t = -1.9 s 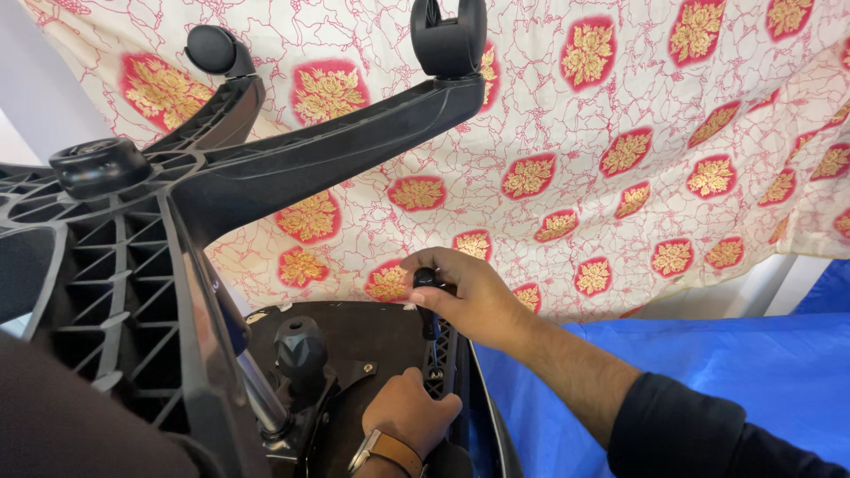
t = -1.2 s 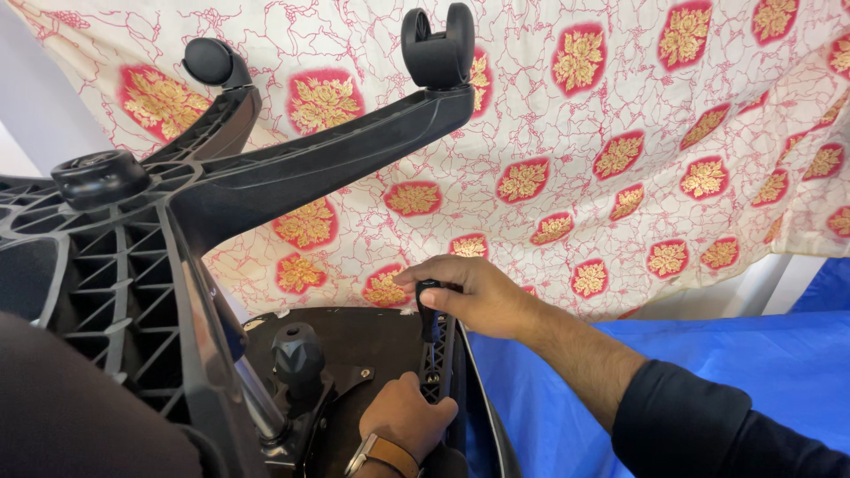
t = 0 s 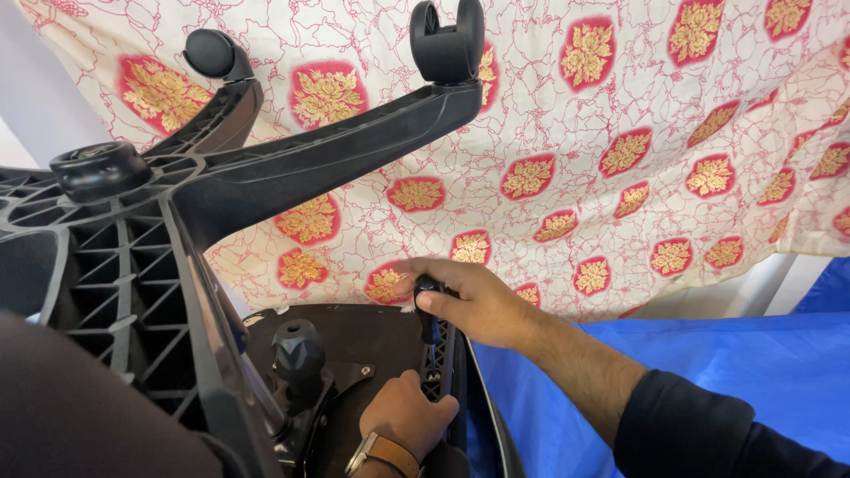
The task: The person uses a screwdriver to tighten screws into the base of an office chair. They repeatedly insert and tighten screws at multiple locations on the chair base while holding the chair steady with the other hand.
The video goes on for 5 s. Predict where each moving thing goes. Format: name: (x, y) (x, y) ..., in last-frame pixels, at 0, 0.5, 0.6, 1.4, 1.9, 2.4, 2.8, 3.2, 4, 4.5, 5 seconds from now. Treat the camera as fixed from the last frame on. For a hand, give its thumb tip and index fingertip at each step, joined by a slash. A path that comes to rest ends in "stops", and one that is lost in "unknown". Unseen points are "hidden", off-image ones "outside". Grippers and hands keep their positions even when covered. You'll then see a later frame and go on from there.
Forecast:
black-handled screwdriver: (428, 320) (428, 326) (427, 328) (443, 325) (442, 329) (433, 326) (450, 325) (466, 322) (460, 313) (467, 301) (462, 304)
black five-legged wheeled chair base: (126, 216) (126, 216) (126, 216) (126, 216) (126, 216) (126, 216) (122, 197) (134, 185) (123, 177) stops
left hand: (450, 401)/(415, 395) (451, 401)/(416, 395) (450, 402)/(417, 396) (456, 403)/(418, 397) (320, 409)/(308, 414) (262, 350)/(247, 355) (269, 337)/(262, 363) (283, 330)/(278, 354) stops
right hand: (420, 299)/(397, 270) (410, 307)/(392, 277) (413, 307)/(393, 282) (421, 261)/(435, 294) (409, 268)/(424, 302) (411, 262)/(422, 293) (432, 258)/(442, 287) (449, 256)/(455, 276) (459, 290)/(442, 264) (463, 252)/(461, 267) (457, 235)/(453, 269)

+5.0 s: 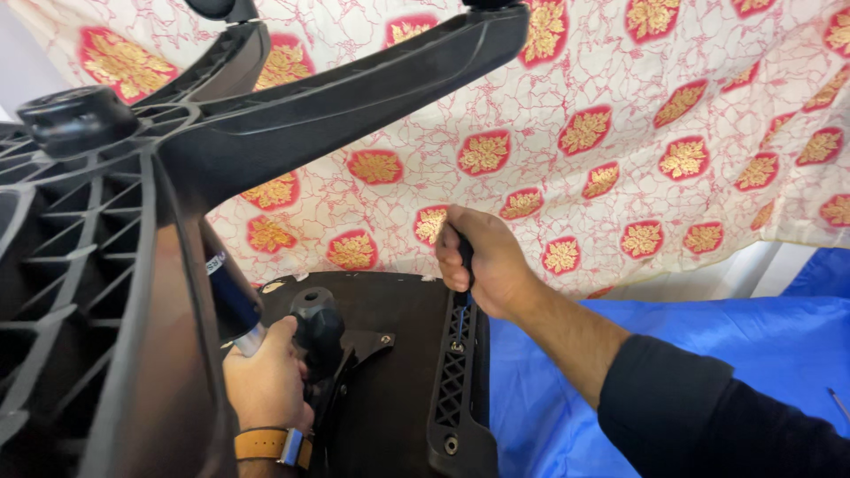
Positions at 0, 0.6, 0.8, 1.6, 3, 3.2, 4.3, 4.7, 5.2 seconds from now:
black-handled screwdriver: (464, 275) (458, 283) (461, 284) (365, 331) (446, 345) (456, 314) (453, 279) stops
black five-legged wheeled chair base: (104, 159) (104, 159) (104, 159) (112, 165) (146, 181) stops
left hand: (291, 319)/(284, 342) (291, 315)/(283, 337) (291, 314)/(281, 336) (294, 317)/(288, 336) (298, 299)/(288, 318) (295, 295)/(282, 317) (302, 294)/(295, 309) (297, 293)/(288, 298) (295, 292)/(289, 304)
right hand: (454, 206)/(452, 240) (437, 209)/(444, 244) (455, 201)/(452, 227) (324, 355)/(319, 224) (433, 352)/(438, 339) (439, 316)/(437, 308) (433, 214)/(436, 219) (449, 214)/(444, 236) (442, 220)/(440, 236)

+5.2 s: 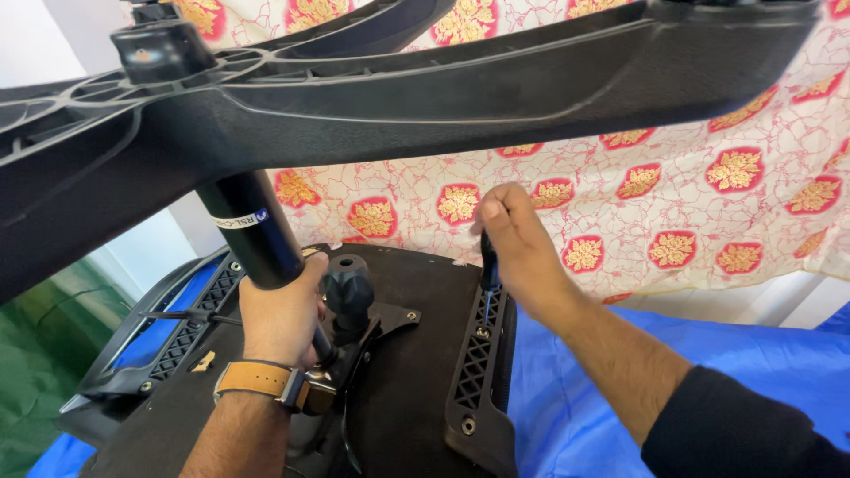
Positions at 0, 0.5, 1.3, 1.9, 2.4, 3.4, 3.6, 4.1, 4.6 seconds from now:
black-handled screwdriver: (490, 266) (495, 259) (486, 289) (490, 255) (506, 259) (482, 256) (478, 253) (494, 260) (504, 260)
right hand: (490, 205)/(485, 222) (498, 192)/(492, 214) (483, 199)/(471, 217) (467, 223)/(491, 205) (515, 217)/(500, 230) (480, 195)/(482, 208) (480, 203)/(468, 210) (470, 221)/(489, 209) (488, 216)/(517, 216)

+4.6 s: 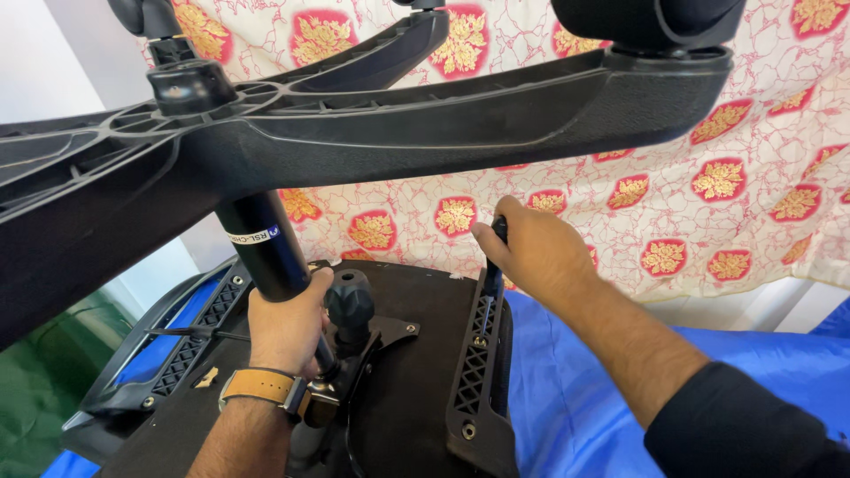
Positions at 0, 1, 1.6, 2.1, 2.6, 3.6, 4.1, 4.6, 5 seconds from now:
black-handled screwdriver: (494, 272) (489, 268) (467, 282) (472, 273) (478, 280) (486, 276) (491, 274) (476, 281) (475, 285)
left hand: (327, 270)/(323, 289) (320, 270)/(312, 280) (322, 272)/(317, 291) (323, 275)/(316, 294) (323, 276)/(316, 293) (322, 275)/(311, 271) (320, 278)/(313, 292) (322, 276)/(311, 279) (320, 274)/(309, 289)
right hand: (478, 231)/(505, 230) (488, 198)/(492, 216) (439, 212)/(453, 229) (459, 210)/(461, 236) (462, 204)/(476, 241) (474, 223)/(458, 234) (489, 221)/(485, 224) (474, 209)/(468, 223) (467, 218)/(462, 244)

